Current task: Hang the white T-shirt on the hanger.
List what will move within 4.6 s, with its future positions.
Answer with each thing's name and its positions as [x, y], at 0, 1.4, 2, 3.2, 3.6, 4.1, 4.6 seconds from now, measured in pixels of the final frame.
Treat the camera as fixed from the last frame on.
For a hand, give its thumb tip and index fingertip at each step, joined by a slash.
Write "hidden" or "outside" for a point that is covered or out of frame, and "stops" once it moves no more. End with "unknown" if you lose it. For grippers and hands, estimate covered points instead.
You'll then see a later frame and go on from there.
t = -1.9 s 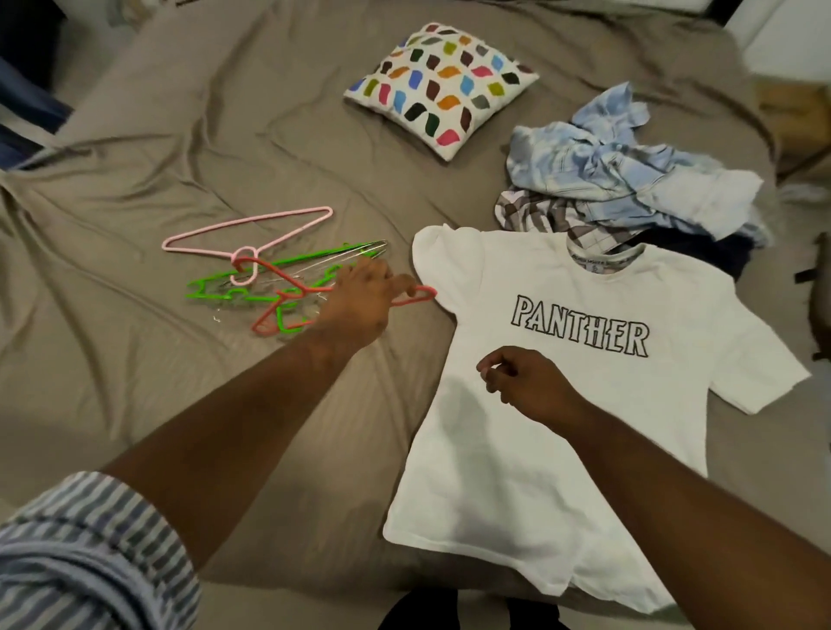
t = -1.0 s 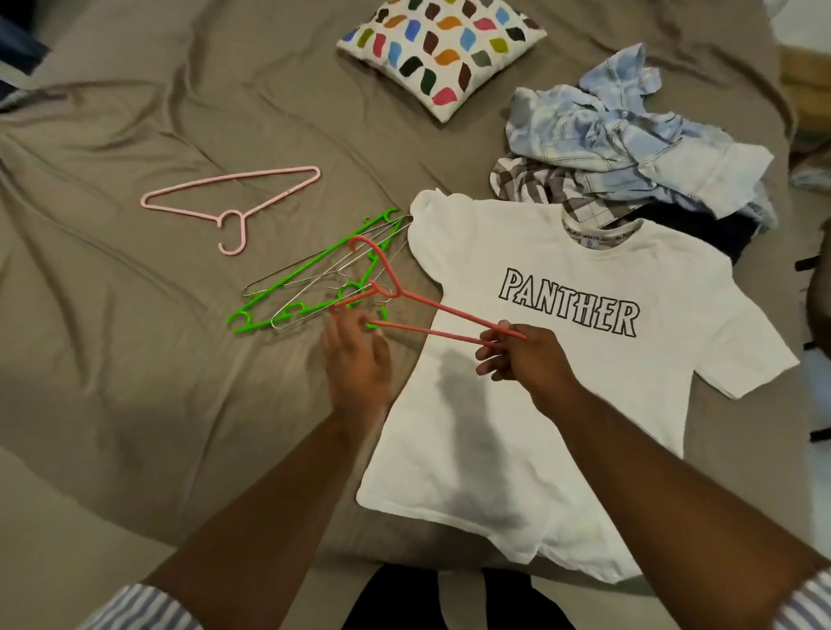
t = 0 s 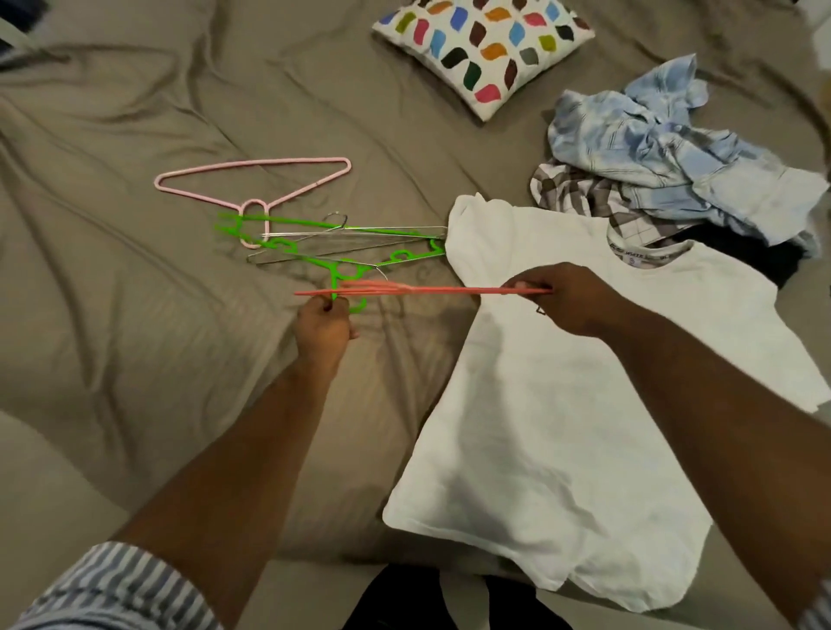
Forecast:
red plastic hanger: [413, 290] [490, 333] [676, 394] [706, 324] [755, 265] [733, 225] [703, 213]
white PANTHER T-shirt: [591, 396] [591, 396] [591, 396] [587, 394] [587, 398] [596, 404] [621, 380]
left hand: [342, 297]/[347, 306] [434, 330]/[445, 325] [647, 352]/[650, 350] [588, 427]/[592, 414] [610, 475]/[574, 465] [598, 300]/[576, 280] [601, 228]/[593, 236]
right hand: [520, 287]/[509, 292] [564, 420]/[545, 417] [766, 386]/[739, 373] [743, 351]/[731, 337] [773, 313]/[763, 296] [736, 268]/[739, 257] [739, 262]/[728, 258]

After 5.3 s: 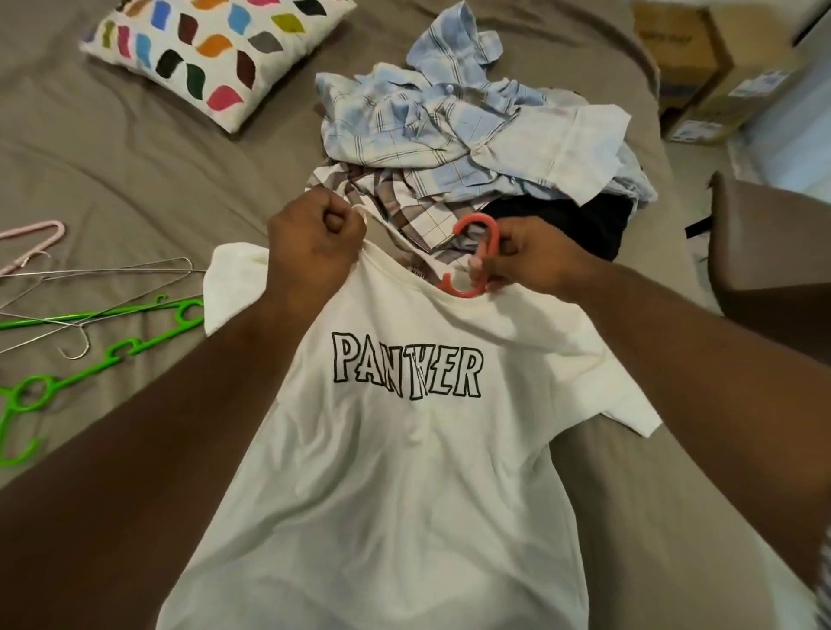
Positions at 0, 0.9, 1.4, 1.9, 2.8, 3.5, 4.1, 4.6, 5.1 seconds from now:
red plastic hanger: [470, 266] [569, 72] hidden hidden hidden hidden hidden hidden hidden
white PANTHER T-shirt: [409, 435] [443, 435] hidden hidden hidden hidden hidden hidden hidden
left hand: [354, 213]/[353, 223] [500, 120]/[481, 113] unknown
right hand: [472, 266]/[480, 264] outside/[576, 19] unknown

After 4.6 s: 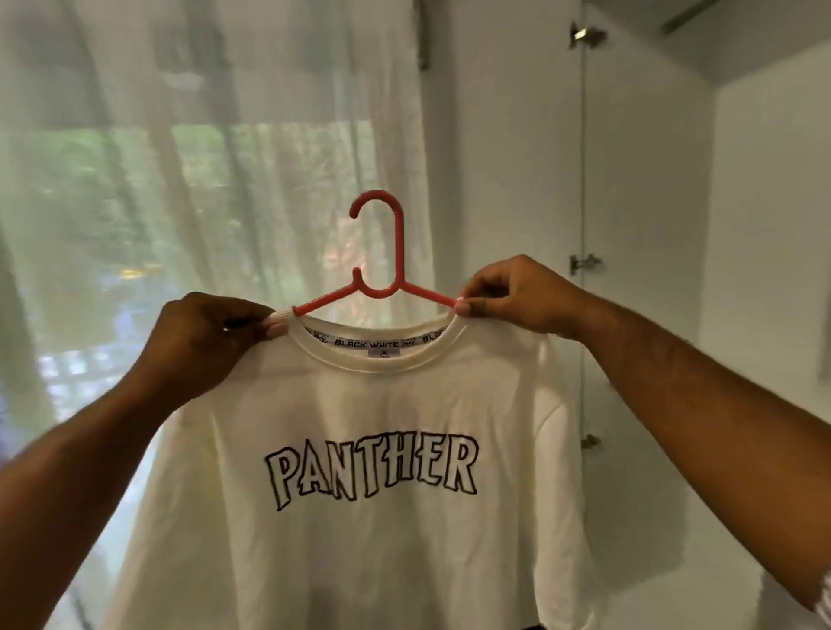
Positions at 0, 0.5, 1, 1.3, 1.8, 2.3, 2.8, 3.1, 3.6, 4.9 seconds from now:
red plastic hanger: [386, 270] [557, 192] [704, 87] outside outside outside outside outside outside outside
white PANTHER T-shirt: [370, 481] [531, 335] [682, 258] outside outside outside outside outside outside outside
left hand: [281, 324]/[281, 318] [481, 228]/[477, 232] [631, 144]/[628, 145] [802, 101]/[787, 64] outside outside outside outside outside outside
right hand: [457, 307]/[458, 305] [648, 229]/[655, 245] outside outside outside outside outside outside outside outside

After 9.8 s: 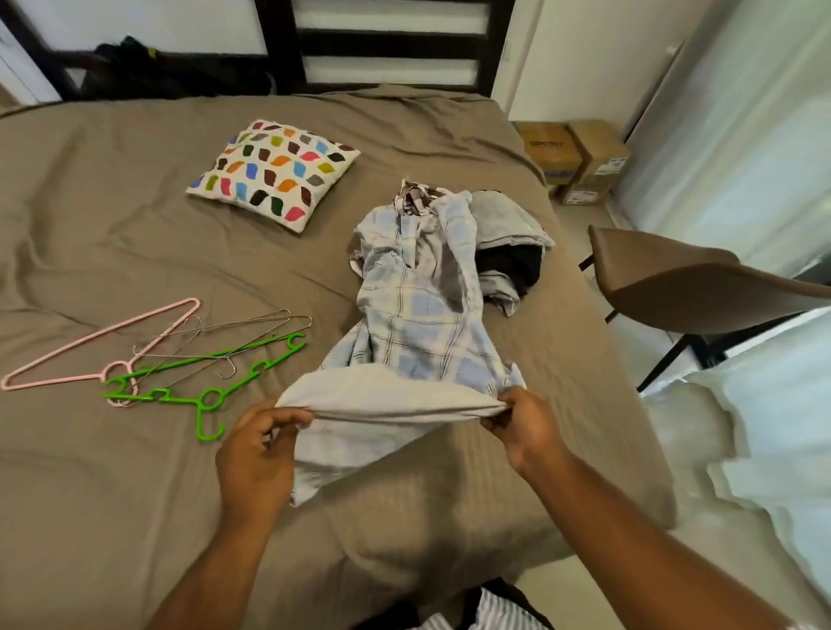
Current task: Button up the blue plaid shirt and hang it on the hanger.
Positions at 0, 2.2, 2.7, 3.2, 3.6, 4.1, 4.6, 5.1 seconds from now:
blue plaid shirt: [409, 338] [638, 45] [548, 238] [487, 372] [483, 375] [477, 386] [483, 389] [472, 407]
left hand: [289, 429]/[306, 417] [454, 279]/[448, 260] unknown

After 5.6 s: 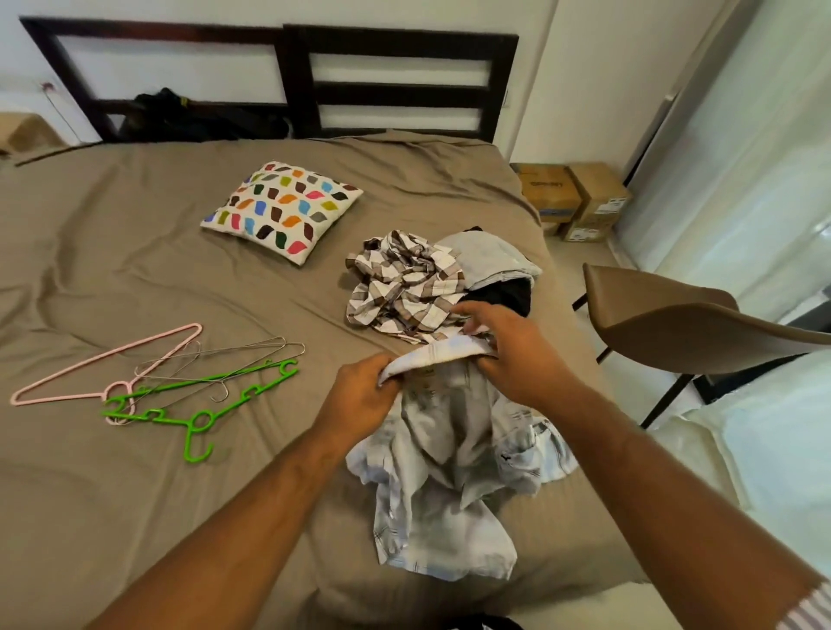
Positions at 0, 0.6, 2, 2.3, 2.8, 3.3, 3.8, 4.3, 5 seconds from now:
blue plaid shirt: [448, 448] [456, 444] [428, 424] [415, 401] [375, 357] [401, 369] [464, 362] [457, 371] [439, 386]
left hand: [397, 380]/[401, 372] [434, 327]/[431, 323] [397, 333]/[399, 333] [389, 324]/[395, 301] [215, 243]/[238, 247] [334, 207]/[329, 230] [328, 360]/[313, 356] [406, 440]/[400, 440] [322, 548]/[310, 562]
right hand: [472, 355]/[450, 317] [469, 351]/[464, 339] [471, 372]/[459, 357] [477, 385]/[471, 324] [526, 330]/[542, 339] [595, 324]/[588, 340] [540, 376]/[548, 379] [491, 468]/[515, 463] [521, 485]/[527, 478]

